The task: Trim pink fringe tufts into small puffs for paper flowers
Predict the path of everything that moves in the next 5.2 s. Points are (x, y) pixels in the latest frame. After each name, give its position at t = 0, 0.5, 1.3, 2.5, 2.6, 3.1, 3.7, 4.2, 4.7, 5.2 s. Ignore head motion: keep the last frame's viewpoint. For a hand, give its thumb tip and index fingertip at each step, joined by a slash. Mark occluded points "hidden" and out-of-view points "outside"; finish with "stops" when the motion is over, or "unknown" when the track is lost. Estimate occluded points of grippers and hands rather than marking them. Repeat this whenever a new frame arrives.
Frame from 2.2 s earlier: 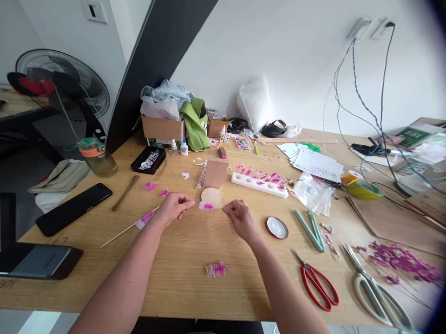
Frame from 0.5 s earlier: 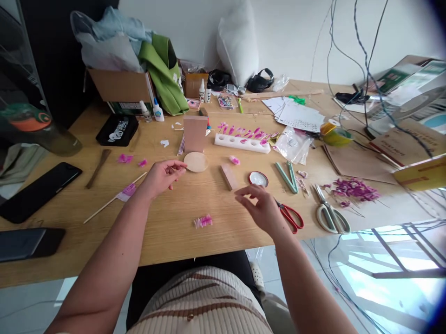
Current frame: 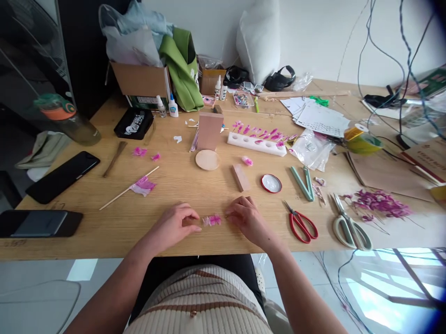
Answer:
larger pink and white fringe tuft on wire: (212, 221) (212, 212) (188, 161) stops
small rectangular wooden block: (240, 178) (240, 178) (240, 178) (213, 166) (206, 165) (206, 167) (205, 162) (218, 160) (206, 168) (206, 164)
left hand: (199, 227)/(198, 223) (198, 211)/(199, 216) (179, 162)/(176, 165) (174, 166)/(177, 169) (175, 166)/(177, 169) (176, 166)/(178, 169) (175, 164)/(178, 165) (178, 164)/(179, 168) stops
right hand: (231, 214)/(226, 216) (230, 209)/(230, 214) (249, 175)/(246, 174) (218, 175)/(214, 159) (212, 173)/(206, 159) (210, 174)/(204, 162) (205, 167)/(203, 157) (221, 163)/(219, 151) (210, 174)/(204, 161) (205, 167)/(202, 157)

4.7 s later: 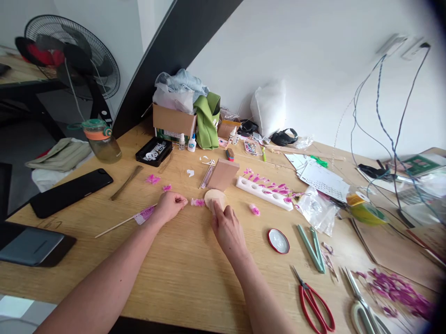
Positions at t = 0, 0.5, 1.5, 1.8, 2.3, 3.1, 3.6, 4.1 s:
small rectangular wooden block: (215, 210) (215, 205) (226, 249) (224, 222) (216, 210) (220, 204) (215, 210) (216, 211)
right hand: (218, 218)/(214, 202) (214, 209)/(212, 197) (229, 262)/(227, 240) (230, 231)/(227, 215) (218, 216)/(216, 203) (223, 208)/(222, 197) (217, 215)/(216, 204) (217, 215)/(215, 204)

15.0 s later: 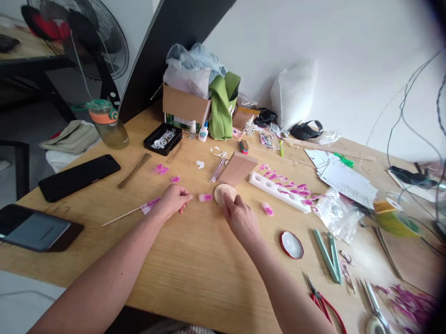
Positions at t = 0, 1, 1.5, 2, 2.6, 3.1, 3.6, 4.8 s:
larger pink and white fringe tuft on wire: (206, 198) (231, 225) (239, 244) (235, 247) (236, 248) (237, 251) (237, 259) (246, 253)
small rectangular wooden block: (224, 200) hidden hidden (264, 255) stops
left hand: (191, 198)/(190, 201) (215, 221)/(202, 217) (221, 240)/(209, 235) (217, 243)/(207, 240) (211, 233)/(209, 231) (217, 241)/(218, 247) (215, 251)/(217, 259) (228, 254)/(224, 254)
right hand: (225, 206)/(224, 196) (259, 240)/(258, 221) (261, 254)/(251, 257) (272, 245)/(254, 254) (254, 253)/(247, 258) (254, 254)/(248, 260) (258, 264)/(253, 271) outside

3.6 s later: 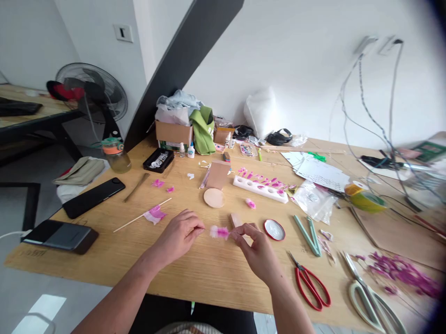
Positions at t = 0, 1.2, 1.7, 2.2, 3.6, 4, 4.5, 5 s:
larger pink and white fringe tuft on wire: (219, 232) (228, 231) (225, 230) (222, 215) (232, 223) (235, 228) stops
large white-handled scissors: (367, 293) (367, 293) (364, 296) hidden (255, 307) (255, 311) (257, 316) (258, 319)
left hand: (202, 228)/(204, 234) (213, 231)/(212, 234) (212, 231)/(210, 234) (212, 225)/(209, 226) (222, 248)/(222, 246) (223, 252)/(222, 251) (222, 253)/(222, 254) (222, 255)/(222, 255)
right hand: (233, 232)/(232, 241) (365, 304)/(367, 311) (365, 304)/(379, 318) unknown

